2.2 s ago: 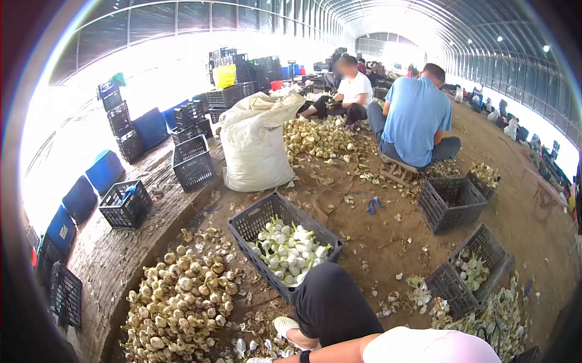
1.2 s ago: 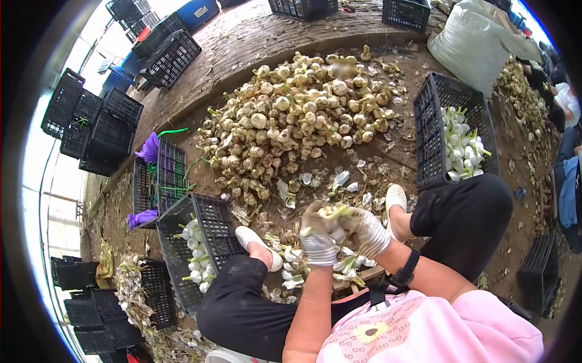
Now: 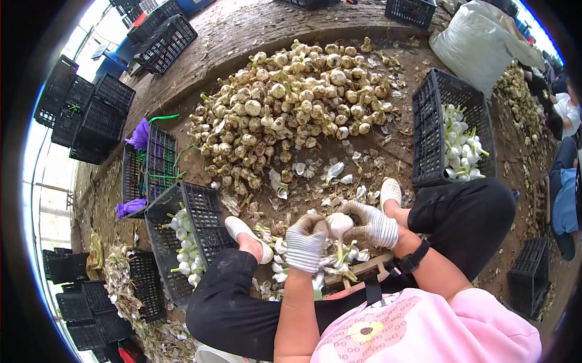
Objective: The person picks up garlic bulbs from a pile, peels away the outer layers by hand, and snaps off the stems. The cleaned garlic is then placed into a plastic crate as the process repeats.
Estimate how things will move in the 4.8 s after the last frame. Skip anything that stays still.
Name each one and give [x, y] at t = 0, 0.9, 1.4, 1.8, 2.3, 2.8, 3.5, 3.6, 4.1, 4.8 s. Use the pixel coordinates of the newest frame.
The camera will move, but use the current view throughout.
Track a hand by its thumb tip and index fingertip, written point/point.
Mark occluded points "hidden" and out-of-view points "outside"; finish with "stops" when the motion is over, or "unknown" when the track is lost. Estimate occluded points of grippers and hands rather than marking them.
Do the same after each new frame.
garlic bulb: [339, 224] [343, 216] [485, 137] hidden hidden hidden hidden hidden hidden hidden
garlic bulb: hidden hidden hidden [253, 106] [268, 134] [325, 216] [305, 237] [308, 229] [269, 233] [298, 243]
left hand: [323, 222]/[325, 221] [341, 218]/[331, 209] [306, 188]/[305, 189] [256, 108]/[238, 108] [273, 135]/[257, 130] [333, 229]/[319, 209] [279, 236]/[303, 230] [283, 227]/[302, 221] [264, 234]/[269, 227] [292, 251]/[287, 246]
right hand: [343, 238]/[336, 217] [350, 220]/[338, 213] [368, 191]/[354, 184] [342, 193]/[337, 195] [341, 197]/[337, 194] [329, 203]/[326, 202] [324, 235]/[319, 228] [321, 220]/[315, 214] [323, 189]/[311, 191] [301, 255]/[300, 237]

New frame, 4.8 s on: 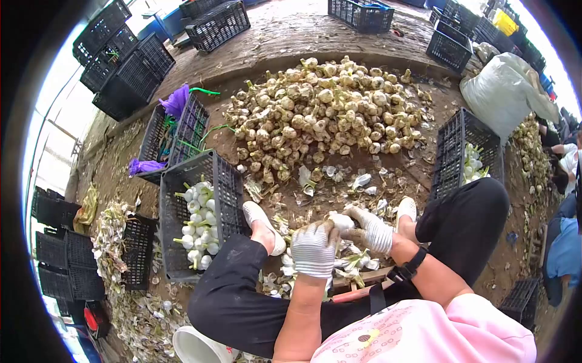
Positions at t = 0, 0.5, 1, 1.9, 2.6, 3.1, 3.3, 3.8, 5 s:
garlic bulb: [341, 224] [334, 233] [341, 230] [330, 219] hidden hidden hidden hidden hidden
garlic bulb: hidden hidden hidden hidden [266, 175] [335, 180] [352, 212] [363, 220] [327, 215]
left hand: [335, 231]/[331, 224] [311, 221]/[311, 218] [314, 218]/[313, 221] [337, 230]/[327, 208] [268, 168]/[259, 174] [330, 180]/[324, 185] [356, 208]/[347, 210] [373, 228]/[356, 204] [309, 205]/[321, 198]
right hand: [341, 236]/[341, 220] [340, 243]/[336, 223] [350, 241]/[338, 219] [352, 219]/[342, 215] [357, 206]/[350, 207] [352, 205]/[351, 191] [357, 217]/[354, 206] [369, 205]/[364, 205] [378, 193]/[368, 193]

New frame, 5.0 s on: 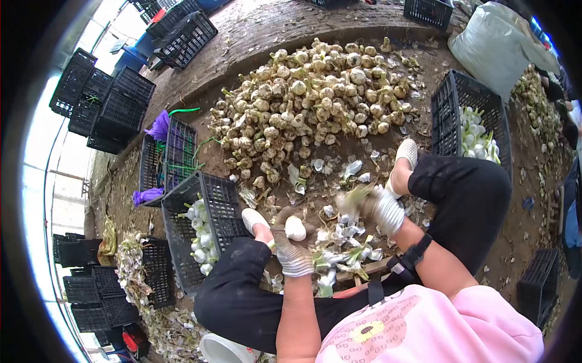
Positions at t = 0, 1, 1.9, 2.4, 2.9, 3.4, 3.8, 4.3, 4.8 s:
garlic bulb: [296, 229] [327, 226] [349, 210] [481, 141] hidden hidden hidden hidden hidden
garlic bulb: hidden hidden hidden hidden [271, 178] [317, 196] [338, 221] [329, 224] [297, 227]
left hand: [273, 224]/[289, 211] [307, 225]/[307, 222] [300, 209]/[300, 208] [328, 219]/[315, 212] [277, 177]/[265, 176] [324, 199]/[311, 188] [347, 230]/[331, 205] [333, 225]/[323, 212] [285, 219]/[291, 209]
right hand: [352, 194]/[342, 196] [339, 230]/[326, 216] [357, 214]/[348, 217] [389, 179]/[378, 173] [348, 197]/[342, 199] [334, 204]/[337, 190] [342, 206]/[339, 205] [343, 215]/[338, 211] [346, 207]/[342, 200]

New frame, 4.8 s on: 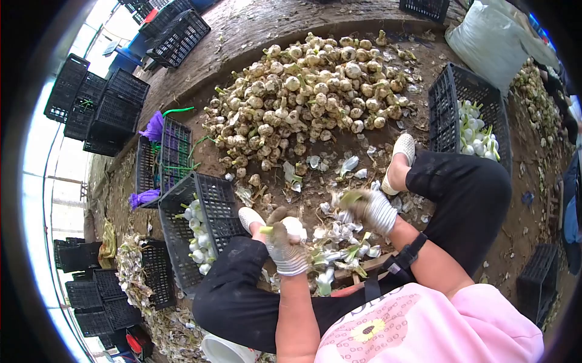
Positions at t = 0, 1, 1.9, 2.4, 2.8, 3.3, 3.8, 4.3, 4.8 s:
garlic bulb: [291, 229] [334, 226] [336, 225] [332, 223] [335, 219] [336, 231] [333, 232] [355, 221] [395, 187]
left hand: [278, 222]/[285, 210] [304, 224]/[304, 221] [318, 221]/[317, 220] [321, 224]/[315, 218] [314, 223]/[311, 220] [338, 222]/[330, 222] [294, 221]/[296, 214] [350, 223]/[341, 216] [325, 199]/[320, 195]
right hand: [341, 206]/[337, 200] [336, 235]/[328, 217] [340, 230]/[334, 215] [340, 233]/[330, 213] [344, 219]/[336, 206] [340, 239]/[330, 225] [350, 226]/[327, 215] [365, 192]/[340, 211] [410, 171]/[387, 173]

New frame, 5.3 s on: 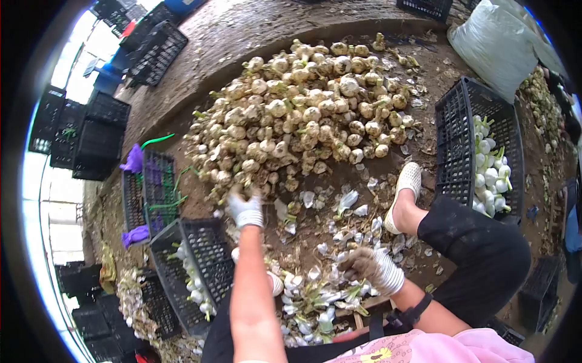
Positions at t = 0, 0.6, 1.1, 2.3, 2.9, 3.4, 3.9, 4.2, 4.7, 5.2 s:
garlic bulb: hidden [292, 229] [338, 300] [317, 306] [279, 311] [330, 301] [327, 307] [329, 315] [329, 309] [331, 317]
left hand: [257, 190]/[238, 186] [292, 221]/[289, 220] [348, 307]/[325, 290] [302, 311]/[314, 294] [252, 310]/[269, 291] [320, 310]/[314, 303] [306, 302]/[305, 301] [288, 299]/[280, 288] [299, 291]/[297, 291] [329, 325]/[312, 317]
right hand: [356, 259]/[347, 262] [332, 272]/[336, 247] [347, 287]/[341, 279] [336, 295]/[326, 286] [352, 268]/[343, 259] [330, 314]/[324, 290] [332, 328]/[322, 290] [333, 333]/[318, 305] [339, 340]/[315, 313] [335, 333]/[324, 323]

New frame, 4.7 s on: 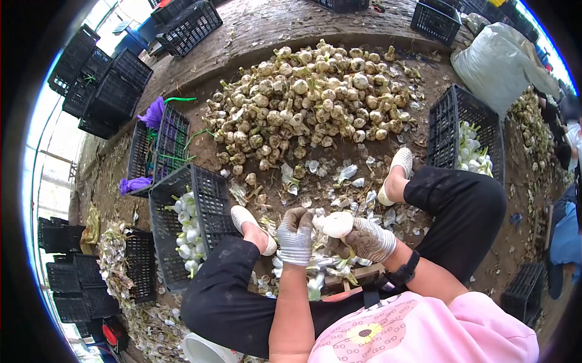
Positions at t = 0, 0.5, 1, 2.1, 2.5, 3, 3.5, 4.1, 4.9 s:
garlic bulb: hidden hidden hidden [270, 131] [303, 150] [337, 219] [331, 221] [294, 223] [336, 225]
left hand: [308, 213]/[306, 214] [341, 224]/[326, 216] [312, 224]/[296, 202] [284, 140]/[273, 128] [298, 150]/[298, 143] [347, 233]/[328, 206] [335, 224]/[326, 210] [272, 211]/[291, 205] [321, 222]/[321, 223]
right hand: [352, 236]/[325, 224] [345, 240]/[333, 236] [345, 237]/[334, 230] [340, 204]/[338, 205] [348, 192]/[338, 190] [344, 206]/[339, 199] [346, 212]/[340, 207] [374, 183]/[362, 182] [340, 236]/[332, 215]

